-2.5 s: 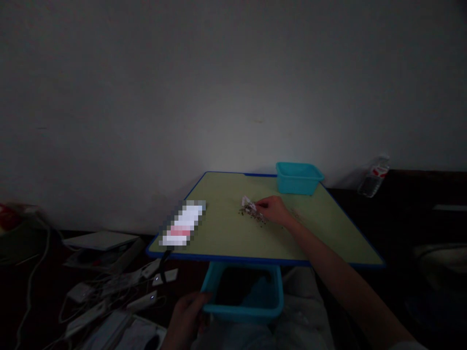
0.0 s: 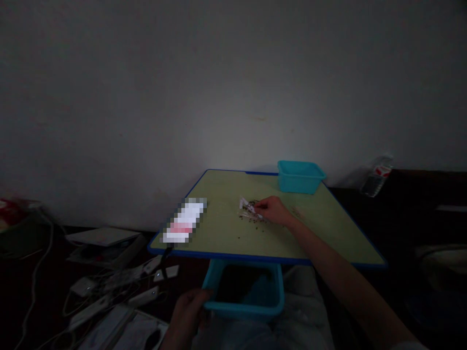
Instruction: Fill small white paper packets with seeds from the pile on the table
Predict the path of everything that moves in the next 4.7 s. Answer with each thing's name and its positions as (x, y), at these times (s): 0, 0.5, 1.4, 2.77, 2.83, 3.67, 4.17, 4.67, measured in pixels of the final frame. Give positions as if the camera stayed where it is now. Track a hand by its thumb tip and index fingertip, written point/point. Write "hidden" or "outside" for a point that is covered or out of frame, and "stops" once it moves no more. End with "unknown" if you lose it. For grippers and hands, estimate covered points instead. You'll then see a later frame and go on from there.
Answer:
small white paper packet: (248, 207) (246, 209) (253, 204) (247, 212) (247, 212) (248, 212) (299, 217) (288, 227)
right hand: (256, 210)/(253, 211) (255, 211)/(252, 211) (262, 207)/(258, 205) (257, 215)/(253, 213) (257, 215)/(253, 214) (259, 215)/(256, 214) (308, 221)/(304, 221) (297, 228)/(292, 228)

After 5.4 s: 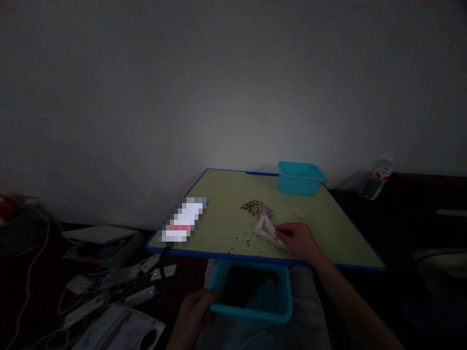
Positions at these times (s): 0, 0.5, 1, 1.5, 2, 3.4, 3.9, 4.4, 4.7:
teal plastic tub with dark seeds: (252, 291) (253, 290) (262, 292) (254, 290) (249, 288) (237, 285) stops
small white paper packet: (267, 230) (292, 232) (291, 246) (279, 234) (262, 229) (244, 224) (236, 240) (248, 227) (271, 202)
left hand: (218, 288)/(212, 311) (220, 288)/(215, 311) (228, 289)/(223, 312) (221, 288)/(216, 310) (216, 287)/(210, 311) (204, 285)/(200, 305) stops
right hand: (279, 233)/(273, 232) (301, 235)/(297, 234) (310, 253)/(303, 252) (294, 240)/(288, 239) (276, 231)/(270, 233) (257, 228)/(253, 231) (251, 243)/(245, 245) (261, 232)/(254, 227) (281, 211)/(276, 206)

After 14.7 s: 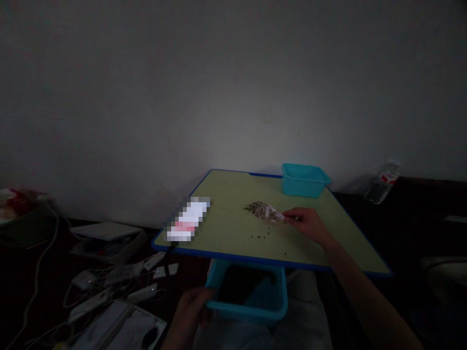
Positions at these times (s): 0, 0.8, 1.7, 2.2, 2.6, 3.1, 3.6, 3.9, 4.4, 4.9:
teal plastic tub with dark seeds: (247, 289) (254, 292) (261, 292) (263, 292) (257, 290) (250, 288) stops
small white paper packet: (274, 215) (277, 228) (286, 241) (271, 248) (279, 236) (264, 228) (253, 244) (275, 228) (283, 220) (276, 219)
left hand: (215, 286)/(209, 308) (221, 288)/(215, 311) (228, 289)/(223, 311) (229, 288)/(224, 311) (224, 288)/(219, 309) (218, 286)/(212, 309) stops
right hand: (287, 220)/(281, 217) (293, 233)/(285, 230) (303, 249)/(296, 245) (287, 255)/(280, 253) (293, 243)/(286, 240) (277, 233)/(270, 231) (270, 249)/(261, 248) (290, 235)/(283, 233) (296, 228)/(289, 225) (291, 227)/(284, 225)

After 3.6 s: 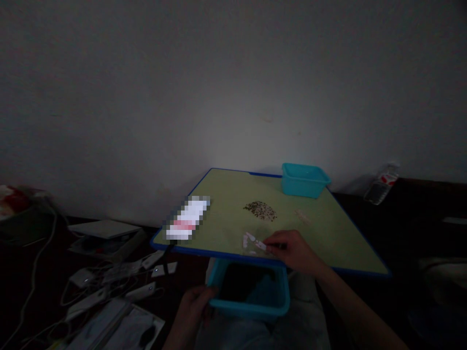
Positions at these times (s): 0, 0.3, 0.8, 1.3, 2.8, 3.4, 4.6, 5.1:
small white paper packet: (253, 243) (275, 228) (283, 220) (276, 219) (266, 216) (264, 215) (244, 212) (248, 224)
right hand: (270, 248)/(261, 247) (290, 235)/(283, 232) (296, 227)/(289, 225) (291, 227)/(284, 225) (278, 224)/(272, 222) (277, 223)/(270, 220) (256, 216)/(253, 218) (262, 227)/(257, 228)

